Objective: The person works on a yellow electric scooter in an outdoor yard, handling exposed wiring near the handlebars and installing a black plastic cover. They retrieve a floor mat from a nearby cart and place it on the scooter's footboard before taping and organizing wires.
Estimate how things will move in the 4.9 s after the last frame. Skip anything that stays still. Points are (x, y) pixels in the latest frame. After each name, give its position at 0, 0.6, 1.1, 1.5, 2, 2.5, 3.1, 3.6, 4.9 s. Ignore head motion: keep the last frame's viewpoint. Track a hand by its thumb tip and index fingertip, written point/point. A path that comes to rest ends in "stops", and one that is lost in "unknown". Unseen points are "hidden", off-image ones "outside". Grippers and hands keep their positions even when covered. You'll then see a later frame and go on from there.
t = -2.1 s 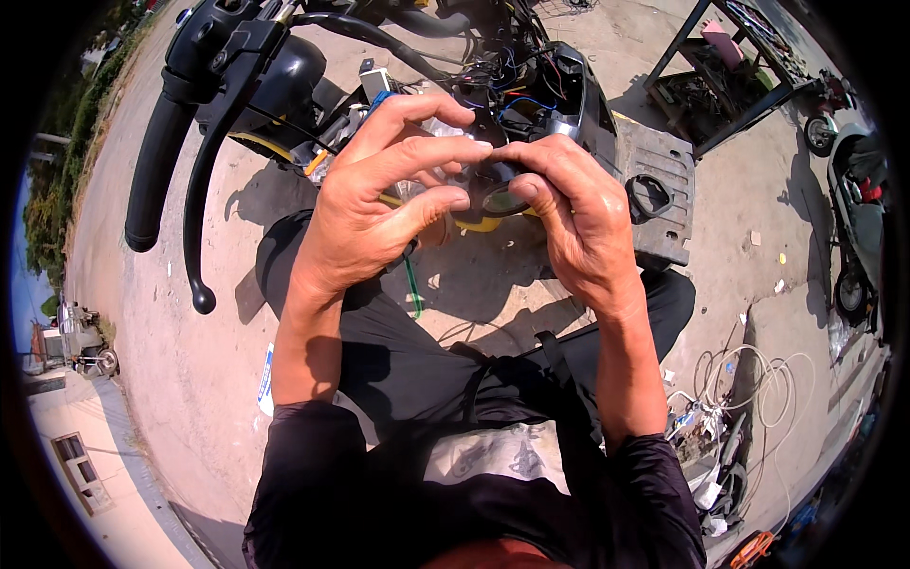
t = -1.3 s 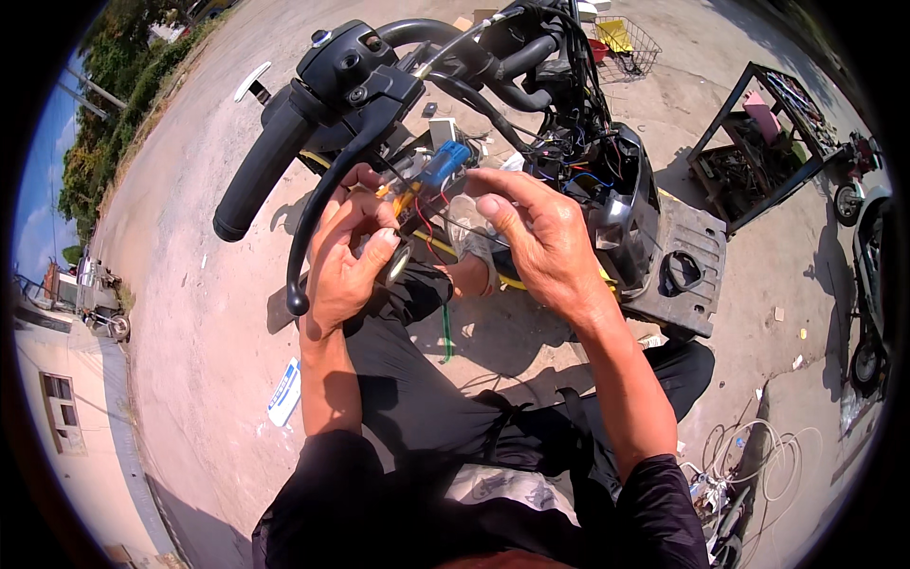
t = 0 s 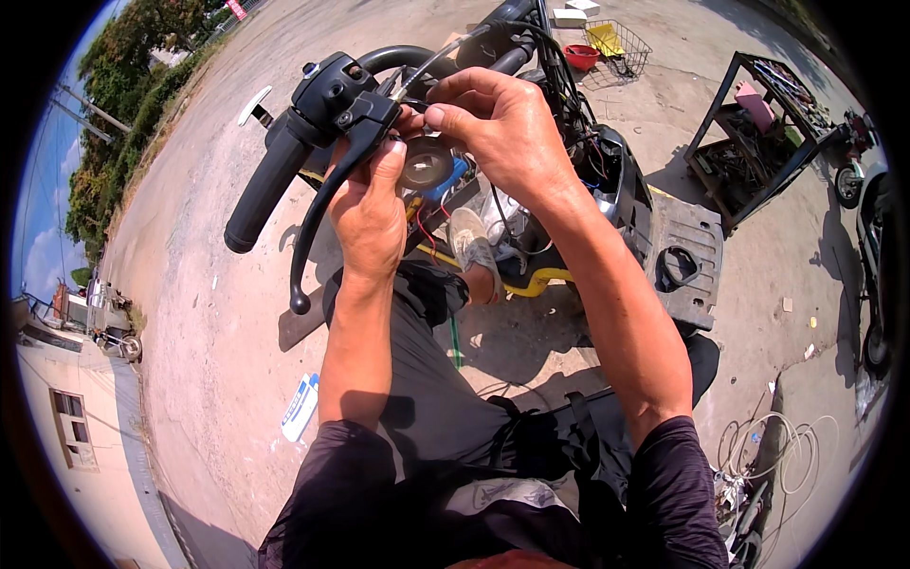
roll of black electrical tape: (424, 164) (430, 167) (425, 173) (433, 182) (437, 182) (426, 169) (423, 174) (421, 165) hidden
black handlebar wire bundle: (431, 119) (426, 119) (414, 124) (417, 121) (412, 122) (407, 120) hidden hidden (425, 127)
left hand: (397, 145)/(392, 113) (409, 146)/(395, 130) (406, 147)/(398, 136) (399, 155)/(386, 133) (398, 151)/(406, 140) (402, 141)/(399, 130) (397, 134)/(393, 121) (407, 131)/(389, 132) (407, 133)/(398, 124)
right hand: (431, 113)/(436, 109) (430, 123)/(429, 116) (427, 131)/(425, 118) (427, 127)/(428, 120) (422, 132)/(420, 125) (419, 137)/(421, 121) (418, 147)/(419, 123) (433, 141)/(428, 121) (432, 130)/(425, 127)

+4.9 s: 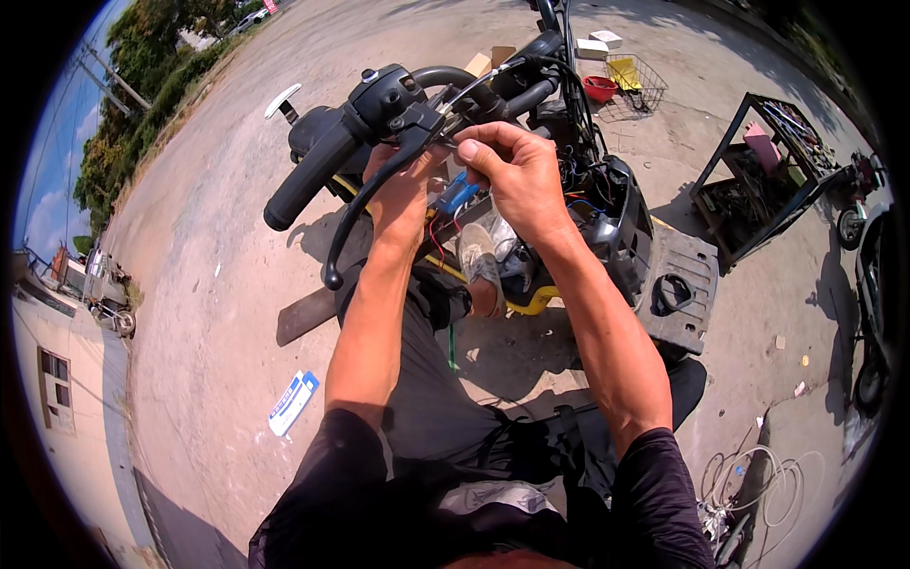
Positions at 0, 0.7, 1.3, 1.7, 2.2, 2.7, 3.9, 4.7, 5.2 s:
roll of black electrical tape: hidden hidden (458, 132) (454, 141) (467, 140) hidden (448, 163) hidden hidden
left hand: (437, 145)/(428, 136) (440, 152)/(437, 140) (444, 154)/(441, 139) (443, 156)/(437, 140) (443, 147)/(443, 137) (423, 150)/(438, 130) (423, 152)/(435, 139) (450, 158)/(455, 136) (448, 154)/(455, 146)
right hand: (462, 145)/(455, 141) (463, 164)/(461, 151) (487, 142)/(478, 122) (486, 152)/(476, 130) (492, 154)/(486, 131) (481, 190)/(467, 157) (474, 160)/(471, 133) (470, 139)/(469, 130) (457, 145)/(470, 138)

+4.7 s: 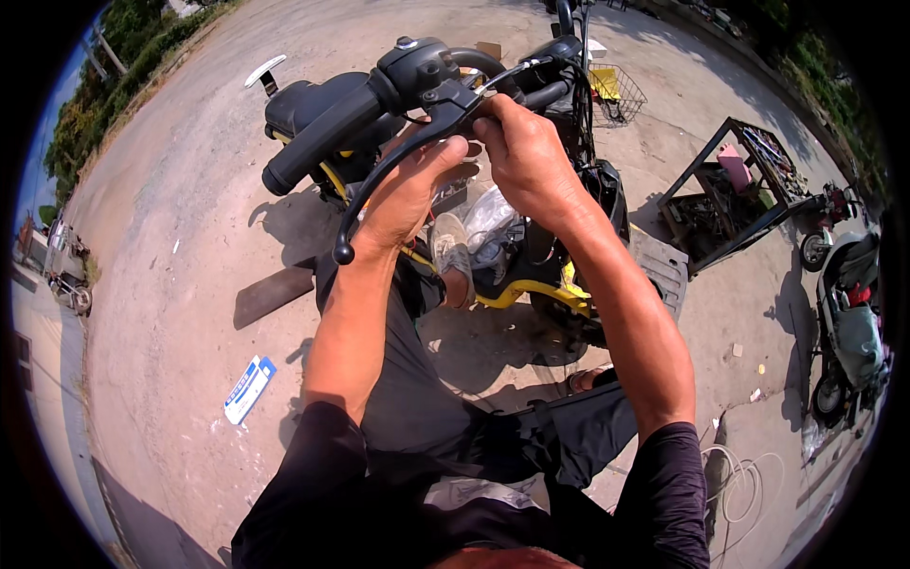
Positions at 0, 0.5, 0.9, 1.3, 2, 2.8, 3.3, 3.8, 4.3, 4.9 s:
roll of black electrical tape: hidden hidden hidden (466, 120) (505, 146) (536, 201) (532, 200) (533, 197) (535, 195) hidden
black handlebar wire bundle: hidden hidden hidden hidden (481, 132) (503, 154) (508, 157) (503, 152) (502, 139) (493, 129)
left hand: (461, 142)/(464, 122) (455, 138)/(461, 131) (457, 128)/(459, 120) (446, 147)/(448, 146) (457, 136)/(453, 127) (501, 155)/(496, 147) (528, 182)/(527, 157) (530, 165)/(526, 160) (524, 149)/(520, 141) (528, 151)/(525, 141)
right hand: (481, 126)/(479, 117) (466, 130)/(479, 125) (471, 127)/(475, 115) (469, 119)/(477, 122) (481, 166)/(493, 111) (514, 221)/(543, 182) (544, 211)/(544, 204) (546, 209)/(547, 201) (545, 185)/(542, 165) (534, 165)/(526, 149)

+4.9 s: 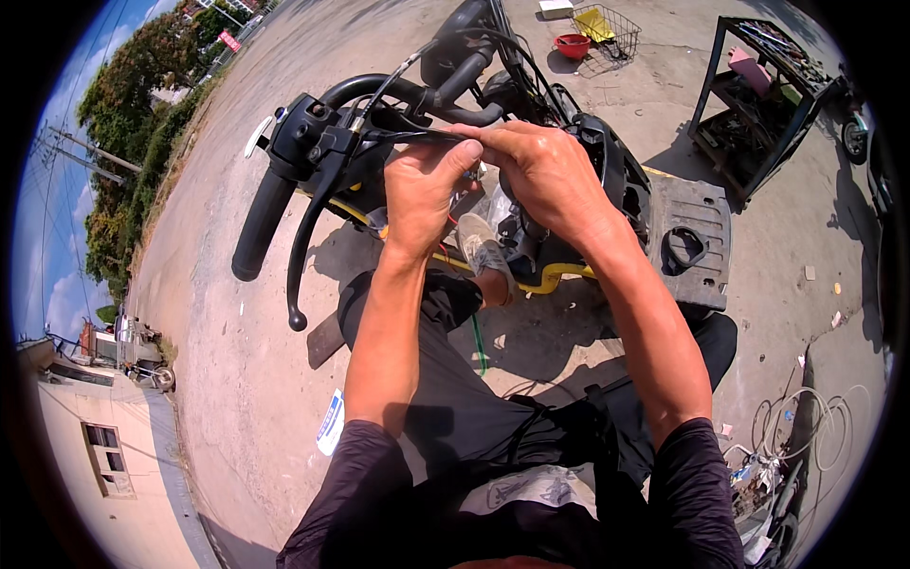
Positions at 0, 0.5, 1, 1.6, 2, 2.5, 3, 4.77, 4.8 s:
black handlebar wire bundle: (435, 134) (446, 129) (463, 110) (455, 110) (453, 108) (448, 111) (450, 110) (457, 121) (460, 124)
left hand: (476, 142)/(475, 131) (447, 133)/(450, 119) (450, 113)/(451, 103) (441, 119)/(445, 118) (434, 112)/(434, 111) (428, 123)/(427, 127) (431, 119)/(434, 126) (435, 129)/(445, 128) (433, 132)/(447, 130)
right hand: (494, 152)/(481, 139) (492, 142)/(486, 127) (504, 128)/(494, 115) (498, 123)/(485, 108) (498, 124)/(482, 107) (503, 131)/(479, 107) (491, 129)/(481, 105) (449, 186)/(458, 125) (454, 187)/(466, 129)

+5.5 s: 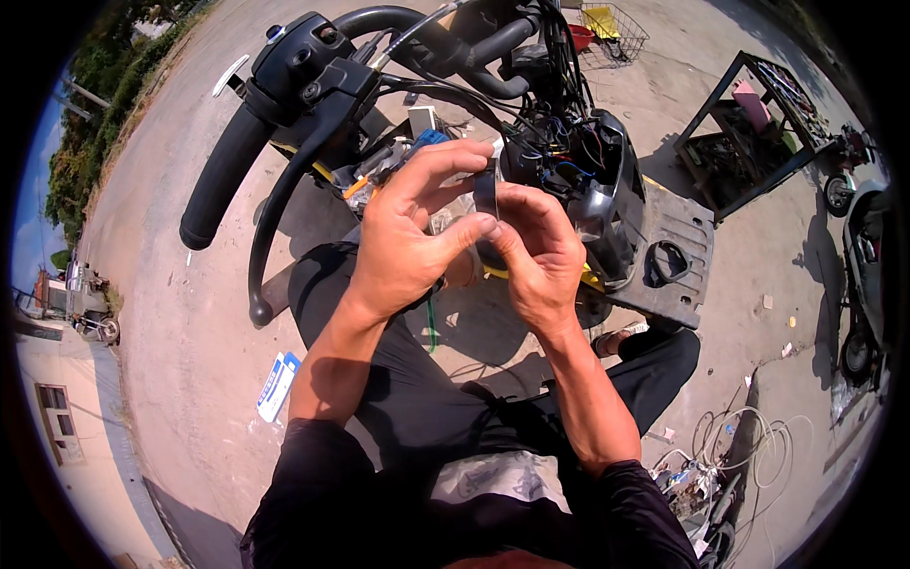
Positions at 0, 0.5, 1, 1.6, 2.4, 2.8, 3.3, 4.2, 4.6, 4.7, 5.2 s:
roll of black electrical tape: (485, 195) (500, 219) (489, 234) (468, 227) (419, 179) (436, 131) (449, 131) (472, 132) stops
black handlebar wire bundle: (452, 95) (452, 95) (452, 95) (452, 95) (452, 95) (452, 95) (477, 89) (477, 89) (483, 86) (480, 84) (474, 90)
left hand: (490, 222)/(483, 159) (472, 224)/(475, 205) (461, 203)/(460, 202) (449, 170)/(443, 152) (451, 180)/(448, 159) (465, 120)/(465, 114) (472, 101)/(474, 95) (509, 126)/(500, 111) (491, 100)/(493, 108) (488, 87)/(491, 105) (519, 116)/(505, 105)
right hand: (489, 226)/(497, 195) (509, 249)/(506, 234) (498, 260)/(512, 225) (475, 207)/(467, 203) (468, 166)/(474, 160) (489, 130)/(499, 118) (510, 119)/(518, 91) (526, 110)/(529, 101) (524, 100)/(526, 96) (519, 99)/(522, 94) (524, 83)/(521, 81)

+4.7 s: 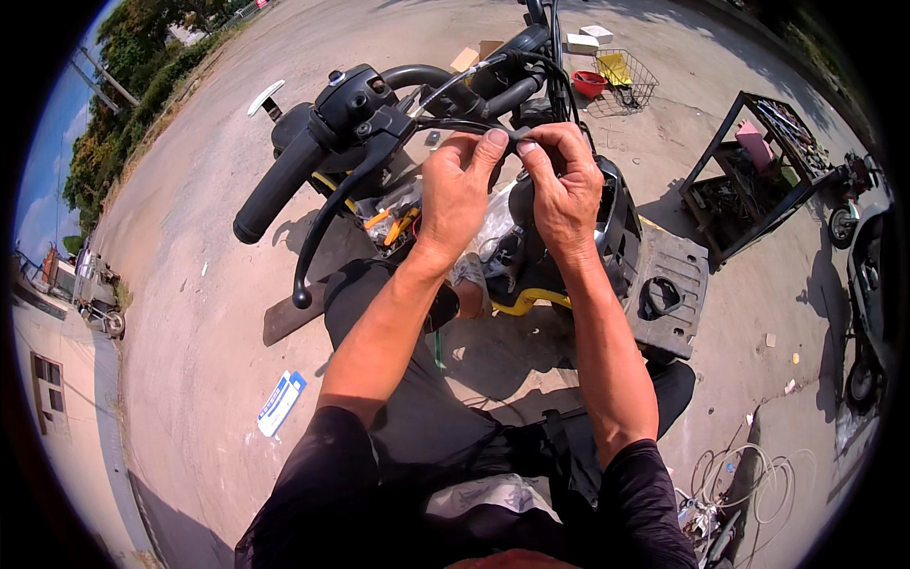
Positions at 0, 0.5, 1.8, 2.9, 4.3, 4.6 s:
roll of black electrical tape: (488, 173) (490, 173) hidden (445, 147) hidden (486, 152)
left hand: (501, 134)/(503, 150) (526, 160)/(515, 150) (498, 152)/(485, 133) (482, 137)/(473, 117) (482, 133)/(477, 115) (506, 146)/(495, 118)
right hand: (526, 146)/(529, 141) (532, 131)/(529, 129) (510, 126)/(517, 117) (506, 131)/(504, 124) (507, 128)/(523, 111) (508, 128)/(522, 105)

